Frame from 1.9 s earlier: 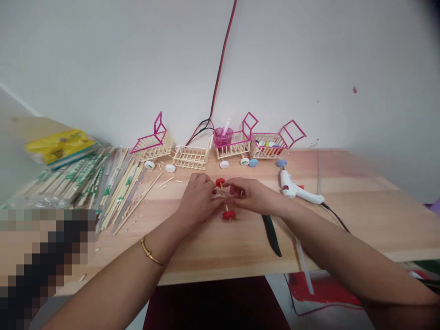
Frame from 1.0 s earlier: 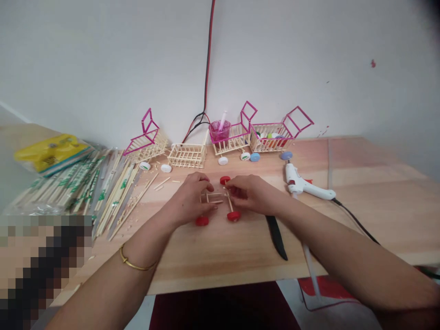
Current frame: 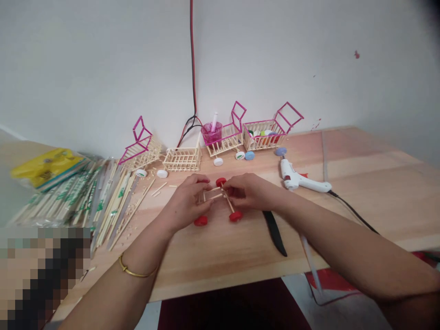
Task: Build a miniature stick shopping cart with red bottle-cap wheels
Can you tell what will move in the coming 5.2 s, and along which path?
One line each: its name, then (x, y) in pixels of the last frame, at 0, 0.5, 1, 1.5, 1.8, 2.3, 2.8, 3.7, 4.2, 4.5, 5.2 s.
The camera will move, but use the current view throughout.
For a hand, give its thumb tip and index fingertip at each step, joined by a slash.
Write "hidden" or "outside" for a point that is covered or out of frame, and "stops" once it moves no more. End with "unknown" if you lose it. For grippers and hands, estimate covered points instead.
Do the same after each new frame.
left hand: (209, 199)/(214, 191) (211, 201)/(218, 191) (212, 201)/(217, 191) (213, 201)/(217, 191) (214, 201)/(216, 192) (218, 202)/(221, 188) (219, 201)/(223, 191) stops

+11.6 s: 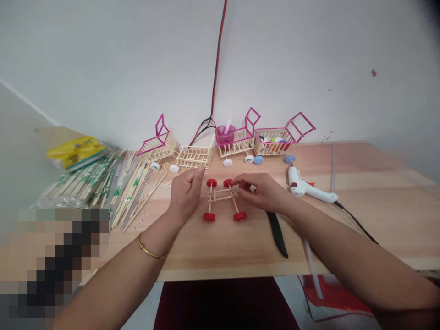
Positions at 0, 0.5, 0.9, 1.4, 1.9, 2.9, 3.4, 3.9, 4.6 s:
left hand: (202, 168)/(198, 189) (211, 177)/(212, 181) (223, 197)/(224, 185) (224, 199)/(224, 192) stops
right hand: (237, 190)/(232, 188) (236, 192)/(232, 190) (236, 203)/(228, 192) (234, 202)/(230, 197) stops

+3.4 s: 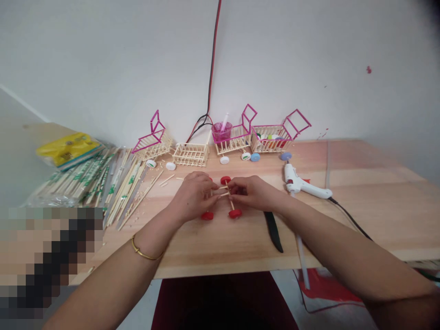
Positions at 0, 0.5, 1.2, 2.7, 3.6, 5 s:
right hand: (231, 198)/(227, 195) (231, 198)/(227, 195) (231, 198)/(227, 194) (233, 197)/(226, 187) (231, 189)/(227, 190) (234, 197)/(228, 195)

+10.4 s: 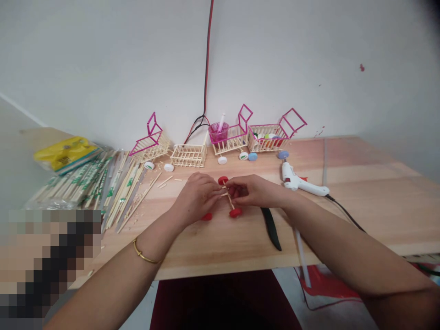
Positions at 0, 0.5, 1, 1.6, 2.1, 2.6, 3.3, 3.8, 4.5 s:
left hand: (223, 196)/(224, 193) (222, 195)/(224, 192) (223, 195)/(224, 192) (223, 195)/(224, 192) (223, 196)/(224, 192) (224, 196)/(224, 193) (223, 195)/(224, 192) (223, 197)/(223, 189) (200, 169)/(197, 186)
right hand: (234, 203)/(225, 196) (231, 198)/(225, 195) (229, 197)/(225, 194) (230, 196)/(225, 195) (230, 196)/(225, 195) (231, 197)/(225, 195) (230, 197)/(225, 195) (230, 197)/(225, 194) (231, 189)/(223, 183)

